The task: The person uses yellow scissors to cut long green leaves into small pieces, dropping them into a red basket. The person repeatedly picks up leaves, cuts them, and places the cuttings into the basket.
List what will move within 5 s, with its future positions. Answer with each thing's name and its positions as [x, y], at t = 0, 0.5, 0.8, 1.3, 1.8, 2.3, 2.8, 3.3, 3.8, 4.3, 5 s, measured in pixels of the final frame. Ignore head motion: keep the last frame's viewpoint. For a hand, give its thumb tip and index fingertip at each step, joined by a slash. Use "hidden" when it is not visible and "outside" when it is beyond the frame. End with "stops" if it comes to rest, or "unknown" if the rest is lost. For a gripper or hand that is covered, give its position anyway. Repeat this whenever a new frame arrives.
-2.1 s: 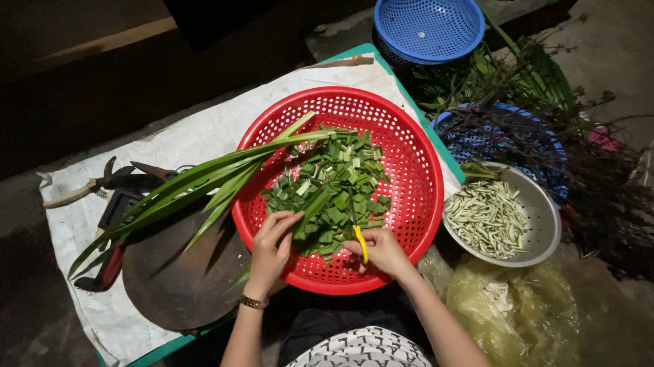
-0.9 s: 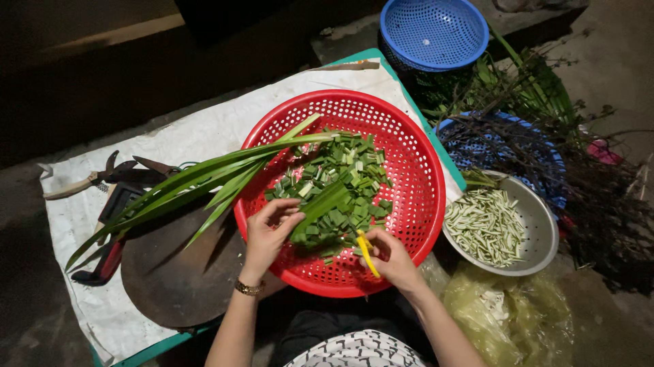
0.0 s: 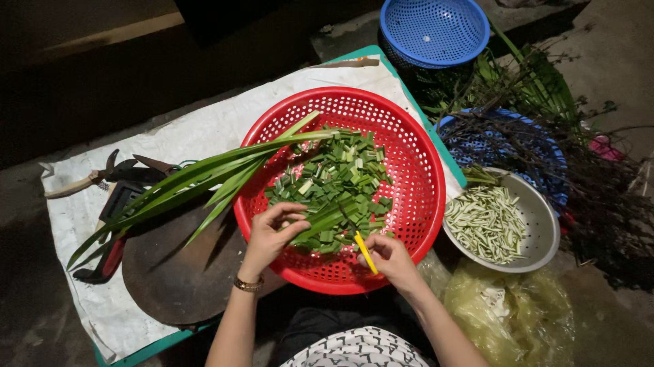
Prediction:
short bunch of green leaves: [327, 217] [316, 212] [328, 221] [315, 213] [325, 221] [309, 203] [318, 218] [331, 220] [315, 207] [326, 221] [325, 222]
left hand: [305, 225]/[304, 210] [298, 216]/[294, 202] [311, 224]/[308, 208] [302, 215]/[298, 200] [315, 220]/[310, 198] [291, 219]/[291, 213] [304, 228]/[302, 224] [315, 227]/[313, 222] [298, 221]/[299, 210] [310, 228]/[309, 223] [314, 225]/[312, 219]
right hand: [365, 255]/[364, 255] [360, 262]/[362, 258] [352, 265]/[359, 263] [353, 264]/[360, 259] [349, 258]/[355, 258] [353, 258]/[363, 253] [353, 253]/[361, 260] [344, 263]/[351, 259] [361, 247]/[362, 254] [348, 256]/[355, 256] [343, 260]/[349, 258]

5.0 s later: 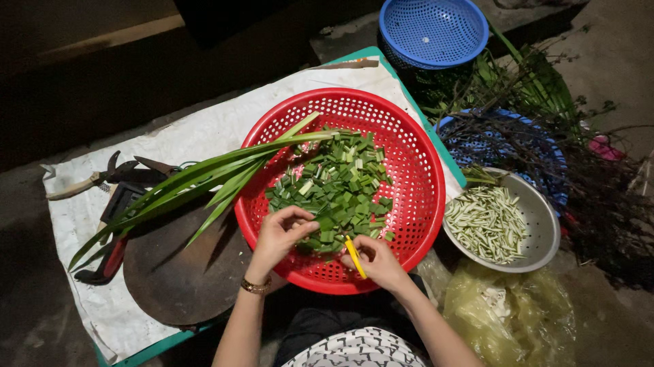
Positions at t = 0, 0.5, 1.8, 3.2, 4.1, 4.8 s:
yellow-handled scissors: [350, 247] [357, 240] [351, 243] [365, 237] [368, 231] [363, 239]
short bunch of green leaves: [325, 222] [312, 212] [323, 217] hidden hidden hidden
bunch of long green leaves: [194, 186] [194, 186] [194, 186] [194, 186] [211, 185] [234, 242]
single long green leaf: [205, 165] [205, 165] [205, 165] [205, 165] [224, 168] [220, 165]
left hand: [313, 225]/[312, 219] [292, 218]/[294, 212] [311, 218]/[311, 210] [317, 209]/[313, 191] [250, 165]/[259, 147] [283, 208]/[287, 206]
right hand: [343, 260]/[349, 258] [351, 250]/[357, 256] [344, 252]/[351, 259] [354, 240]/[353, 240] [362, 241]/[355, 236] [356, 250]/[359, 249]

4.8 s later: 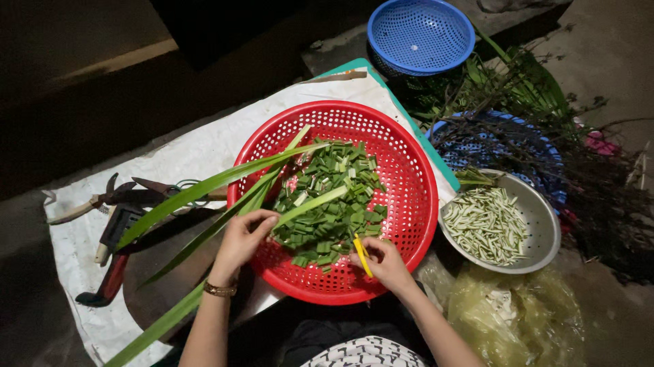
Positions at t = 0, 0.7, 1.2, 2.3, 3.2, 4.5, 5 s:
bunch of long green leaves: [230, 257] [229, 264] [229, 263] [232, 275] [237, 275] [222, 281] [223, 282]
left hand: [276, 220]/[280, 218] [278, 226]/[282, 226] [278, 223]/[282, 222] [297, 228]/[299, 225] [308, 227]/[310, 218] [280, 248]/[284, 237] [290, 249]/[296, 238]
right hand: [352, 258]/[355, 257] [353, 252]/[359, 261] [344, 260]/[354, 258] [343, 258]/[347, 259] [345, 255]/[351, 260] [343, 257]/[353, 265] [339, 263]/[349, 259]

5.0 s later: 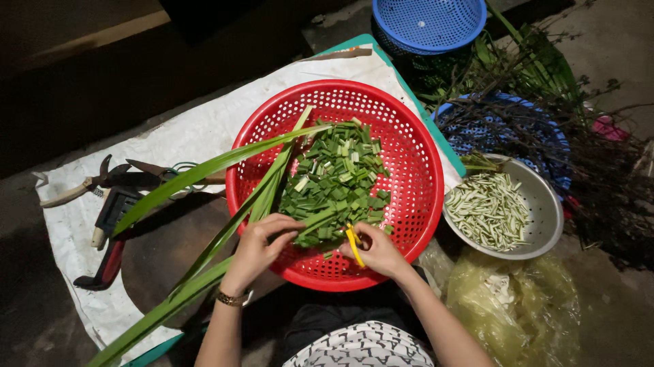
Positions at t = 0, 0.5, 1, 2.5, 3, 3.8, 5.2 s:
bunch of long green leaves: [225, 267] [223, 265] [230, 266] [239, 273] [227, 274] [225, 273] [239, 266]
left hand: [293, 235]/[299, 224] [286, 222]/[292, 212] [305, 228]/[311, 218] [322, 219]/[314, 201] [278, 236]/[273, 222] [290, 230]/[285, 215] [310, 229]/[307, 213]

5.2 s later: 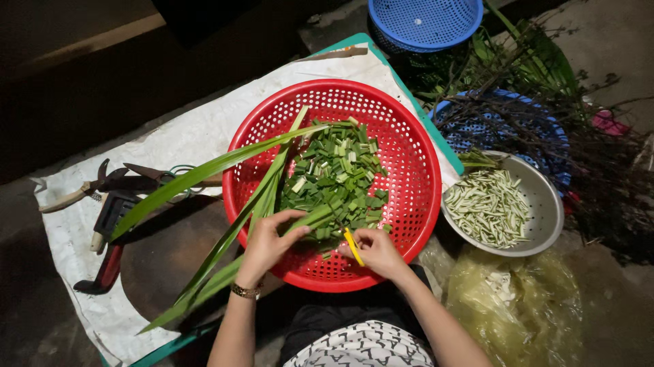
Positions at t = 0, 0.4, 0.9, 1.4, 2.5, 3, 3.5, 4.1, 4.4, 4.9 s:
bunch of long green leaves: [237, 267] [233, 265] [252, 262] [254, 243] [272, 243] [268, 238] [271, 250] [276, 246] [283, 238] [276, 236]
left hand: [308, 229]/[305, 213] [302, 225]/[298, 211] [323, 224]/[320, 207] [287, 229]/[285, 213] [307, 231]/[303, 217] [303, 226]/[298, 208] [316, 228]/[310, 214] [322, 223]/[305, 211] [319, 226]/[305, 205] [293, 226]/[290, 215]

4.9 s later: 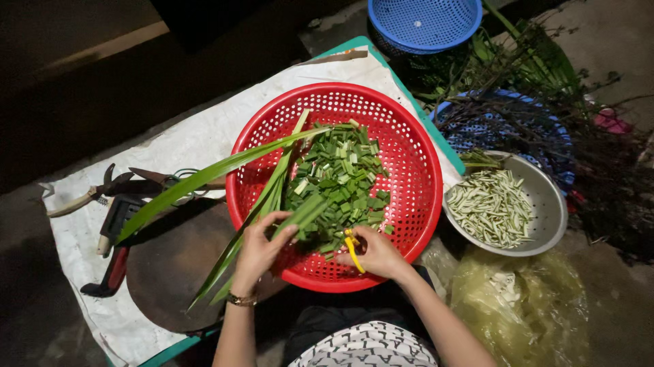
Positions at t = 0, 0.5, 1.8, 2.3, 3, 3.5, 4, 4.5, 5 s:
yellow-handled scissors: [350, 244] [354, 237] [341, 243] [357, 233] [367, 243] [366, 237] [358, 243] stops
bunch of long green leaves: [278, 236] [285, 240] [332, 212] [315, 197] [302, 214] [307, 219] [312, 223] [304, 214] [310, 220]
left hand: [294, 226]/[291, 215] [308, 229]/[306, 218] [326, 228]/[336, 226] [304, 218]/[311, 209] [288, 235]/[285, 218] [295, 235]/[293, 220] [306, 238]/[306, 220] [298, 228]/[295, 210] [307, 229]/[303, 213]
right hand: [340, 259]/[350, 248] [344, 248]/[360, 254] [339, 252]/[336, 264] [366, 245]/[362, 244] [360, 259]/[367, 248] [362, 248]/[367, 251] [352, 258]/[361, 253] [352, 259]/[364, 249] [350, 254]/[359, 258]

